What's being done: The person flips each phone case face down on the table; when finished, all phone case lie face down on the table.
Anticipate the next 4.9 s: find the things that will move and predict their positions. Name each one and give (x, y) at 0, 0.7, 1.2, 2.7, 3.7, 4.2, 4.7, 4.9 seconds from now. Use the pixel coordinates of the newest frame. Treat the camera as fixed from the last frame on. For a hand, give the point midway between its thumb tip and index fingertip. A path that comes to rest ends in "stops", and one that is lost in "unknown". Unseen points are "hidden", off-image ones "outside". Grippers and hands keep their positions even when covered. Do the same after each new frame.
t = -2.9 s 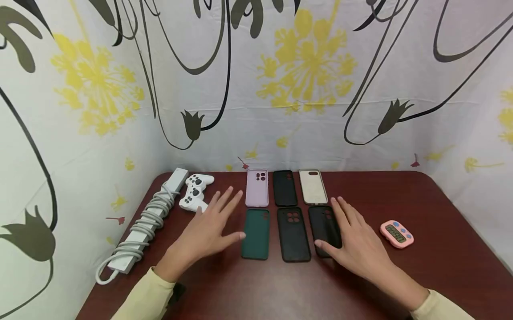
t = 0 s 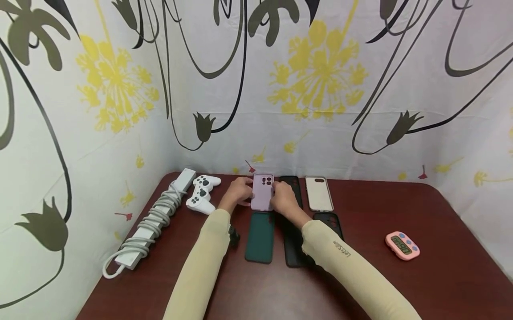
lilac phone case: (262, 192) (262, 192) (259, 191) (266, 188) (273, 187) (271, 186) (267, 187) (267, 189)
left hand: (257, 187) (258, 185) (257, 183) (268, 182) (274, 184) (269, 184) (265, 184) (265, 186)
right hand: (277, 194) (277, 199) (269, 192) (268, 178) (279, 179) (279, 178) (280, 184) (279, 187)

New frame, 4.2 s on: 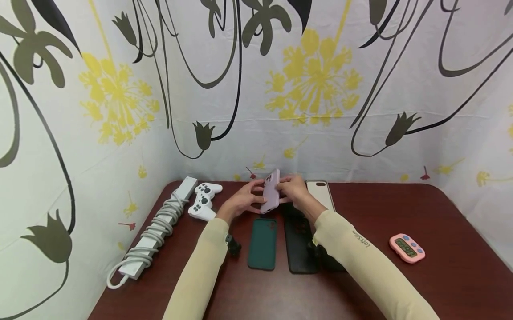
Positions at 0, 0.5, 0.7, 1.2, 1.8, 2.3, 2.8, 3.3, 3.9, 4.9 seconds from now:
lilac phone case: (271, 191) (268, 192) (267, 193) (263, 195) (262, 196) (262, 197) (265, 198) (260, 197) stops
left hand: (270, 189) (266, 189) (265, 191) (261, 192) (259, 194) (259, 193) (275, 185) (289, 191) (286, 189) (285, 183)
right hand: (279, 183) (281, 188) (279, 192) (273, 195) (272, 200) (274, 198) (294, 188) (301, 195) (299, 194) (296, 184)

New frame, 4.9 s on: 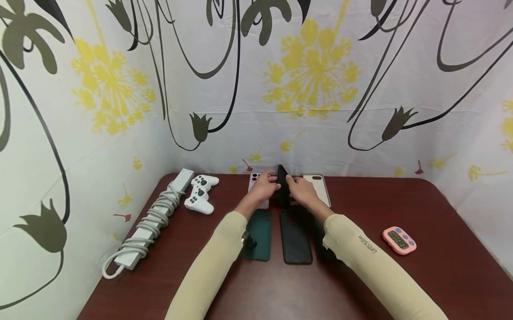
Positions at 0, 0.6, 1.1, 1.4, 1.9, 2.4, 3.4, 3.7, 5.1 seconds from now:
left hand: (282, 177) (290, 181) (291, 182) (291, 184) (296, 185) (286, 182) (283, 184) (283, 191) (306, 184)
right hand: (293, 178) (292, 179) (293, 179) (295, 178) (298, 178) (301, 178) (300, 186) (300, 188) (328, 184)

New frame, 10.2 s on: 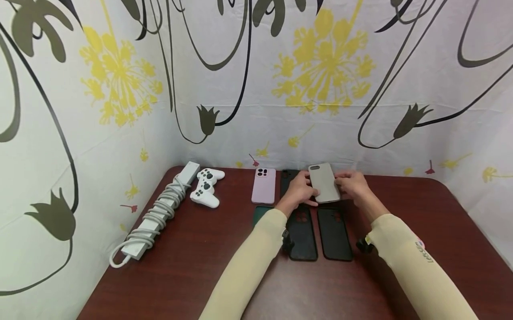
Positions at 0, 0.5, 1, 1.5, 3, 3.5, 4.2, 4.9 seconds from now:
left hand: (321, 183) (318, 182) (320, 188) (320, 196) (328, 202) (335, 221) (339, 224) (341, 221)
right hand: (339, 178) (338, 183) (339, 184) (337, 186) (338, 203) (351, 221) (348, 224) (358, 217)

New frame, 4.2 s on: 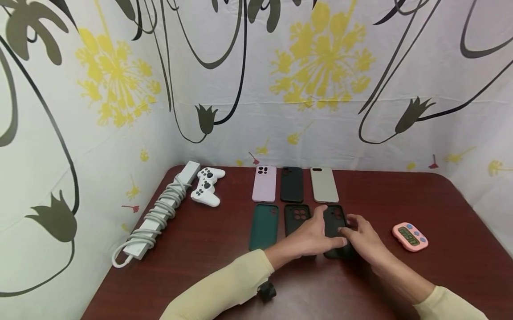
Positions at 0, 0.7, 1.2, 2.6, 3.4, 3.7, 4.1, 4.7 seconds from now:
left hand: (340, 221) (342, 219) (345, 220) (333, 223) (333, 220) (333, 219) (333, 222) (332, 228)
right hand: (349, 221) (359, 215) (355, 215) (347, 215) (351, 218) (350, 219) (349, 221) (344, 220)

